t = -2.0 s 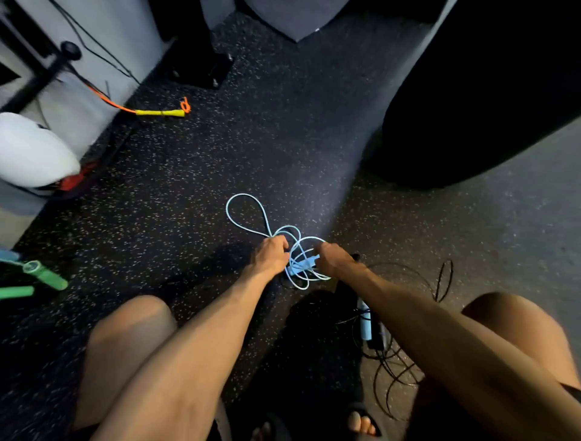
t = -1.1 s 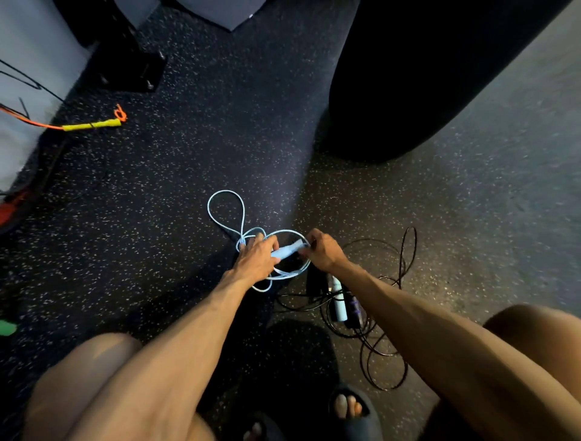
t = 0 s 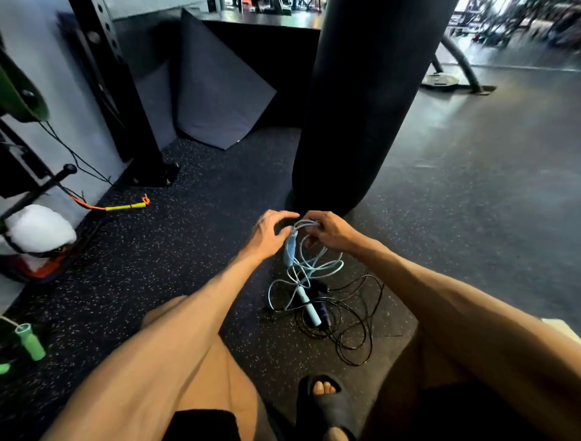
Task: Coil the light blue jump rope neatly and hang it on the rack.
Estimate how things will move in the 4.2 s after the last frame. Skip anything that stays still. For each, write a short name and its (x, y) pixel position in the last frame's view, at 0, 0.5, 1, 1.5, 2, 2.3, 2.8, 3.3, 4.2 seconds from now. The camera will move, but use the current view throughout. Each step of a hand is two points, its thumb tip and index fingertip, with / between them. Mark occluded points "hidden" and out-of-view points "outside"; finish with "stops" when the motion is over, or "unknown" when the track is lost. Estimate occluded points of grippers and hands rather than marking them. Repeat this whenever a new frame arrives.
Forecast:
light blue jump rope: (304, 262) (310, 250) (321, 235) (306, 252) (295, 251) (294, 251) (291, 247) (320, 244) (314, 280)
left hand: (287, 230)/(294, 217) (278, 199)/(279, 206) (245, 193)/(241, 199) (288, 216)/(286, 227) (291, 220)/(286, 207) (293, 219)/(291, 219) (271, 210)/(271, 212) (271, 244)/(293, 234) (265, 191)/(270, 195)
right hand: (307, 228)/(304, 230) (326, 216)/(324, 217) (364, 201)/(371, 209) (315, 205)/(319, 218) (304, 206)/(304, 219) (315, 204)/(307, 206) (319, 197)/(323, 203) (339, 173)/(338, 181) (325, 254)/(326, 256)

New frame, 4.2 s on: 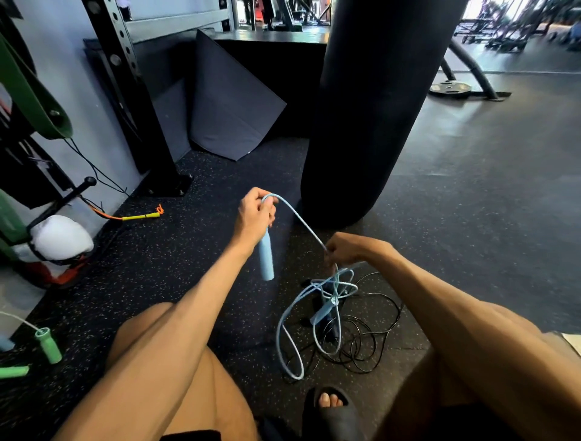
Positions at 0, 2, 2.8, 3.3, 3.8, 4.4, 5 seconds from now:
light blue jump rope: (318, 289) (343, 288) (324, 286) (333, 281) (319, 277) (323, 261) (314, 251)
left hand: (269, 201)/(274, 205) (146, 229)/(163, 231) (300, 213)/(299, 235) (298, 209)/(305, 224) (248, 183)/(264, 182) (299, 209)/(308, 230) (263, 183)/(276, 186)
right hand: (330, 263)/(330, 265) (431, 259)/(425, 268) (308, 227)/(307, 221) (325, 212)/(327, 217) (307, 244)/(308, 246) (307, 201)/(309, 204) (315, 236)/(316, 234)

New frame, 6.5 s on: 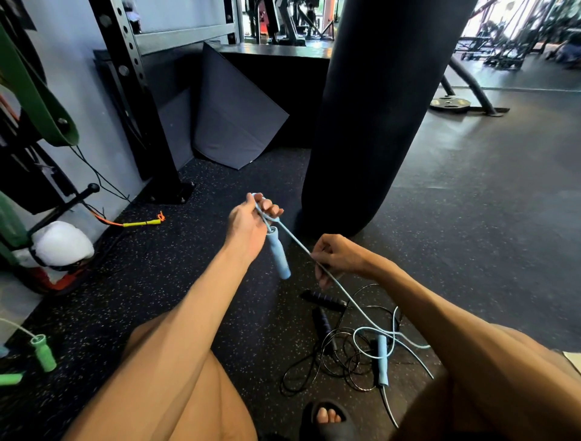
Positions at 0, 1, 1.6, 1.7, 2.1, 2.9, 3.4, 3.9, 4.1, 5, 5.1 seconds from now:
light blue jump rope: (313, 264) (314, 255) (299, 250) (292, 253) (302, 251) (308, 242) (278, 245) (297, 250) (308, 252) (278, 236) (271, 234)
left hand: (251, 196)/(263, 199) (306, 215)/(309, 235) (252, 199)/(270, 200) (255, 201)/(273, 203) (290, 214)/(298, 231) (292, 200)/(303, 215) (252, 198)/(263, 202) (306, 225)/(306, 242) (316, 222)/(312, 248) (259, 197)/(268, 204) (262, 198)/(269, 205)
right hand: (314, 255)/(315, 257) (320, 213)/(329, 219) (310, 264)/(311, 263) (302, 267)/(303, 267) (304, 231)/(300, 235) (324, 222)/(326, 226) (302, 266)/(303, 265) (316, 218)/(314, 221) (320, 215)/(327, 215) (308, 262)/(311, 265) (308, 261)/(312, 262)

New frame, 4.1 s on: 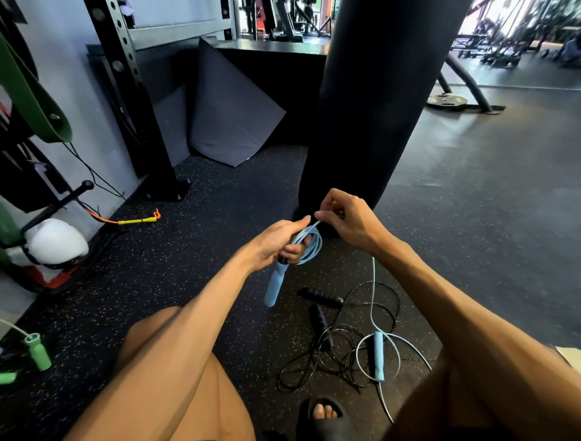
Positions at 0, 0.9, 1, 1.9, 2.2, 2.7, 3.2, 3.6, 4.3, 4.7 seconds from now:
light blue jump rope: (304, 249) (274, 233) (266, 231) (309, 247) (295, 228) (258, 219) (299, 242) (308, 239) (276, 223) (274, 221)
left hand: (312, 219)/(308, 244) (255, 194)/(264, 200) (257, 195)/(265, 201) (312, 211)/(309, 235) (277, 194)/(290, 207) (252, 191)/(262, 200) (304, 215)/(310, 239) (305, 209)/(305, 225) (273, 193)/(283, 200) (277, 199)/(280, 209)
right hand: (316, 212)/(323, 212) (304, 259)/(307, 262) (304, 258)/(308, 259) (321, 211)/(328, 221) (319, 227)/(322, 236) (302, 254)/(302, 257) (321, 207)/(318, 213) (322, 213)/(322, 223) (308, 251)/(309, 251) (310, 251)/(313, 246)

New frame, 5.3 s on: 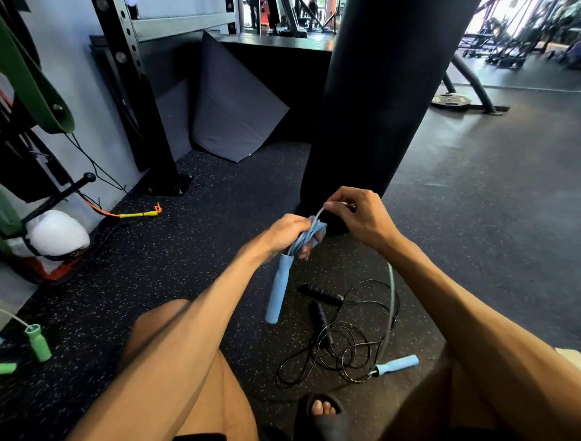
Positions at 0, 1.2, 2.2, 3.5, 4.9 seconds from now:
light blue jump rope: (305, 241) (290, 219) (295, 213) (310, 244) (310, 230)
left hand: (314, 216)/(317, 240) (292, 200)/(296, 214) (274, 183)/(293, 192) (312, 210)/(297, 230) (319, 224)/(314, 225)
right hand: (326, 203)/(328, 207) (312, 222)/(312, 227) (321, 237)/(320, 237) (326, 202)/(326, 216) (316, 201)/(305, 216)

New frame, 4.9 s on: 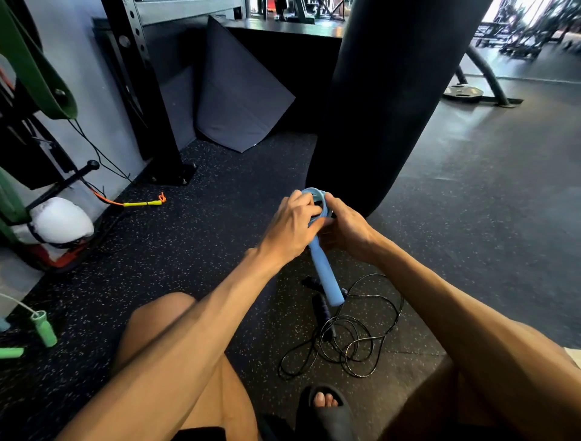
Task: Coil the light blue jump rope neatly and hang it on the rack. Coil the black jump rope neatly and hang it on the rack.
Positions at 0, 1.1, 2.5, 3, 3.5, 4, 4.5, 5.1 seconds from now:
light blue jump rope: (317, 223) (224, 232) outside outside outside outside outside hidden
left hand: (327, 217)/(321, 217) (208, 222)/(215, 232) outside outside outside (49, 315)/(51, 318) (180, 253)/(178, 257) (309, 291)/(307, 291)
right hand: (325, 193)/(312, 208) (231, 207)/(220, 225) outside outside outside (88, 288)/(96, 292) (204, 238)/(207, 243) (326, 299)/(331, 300)

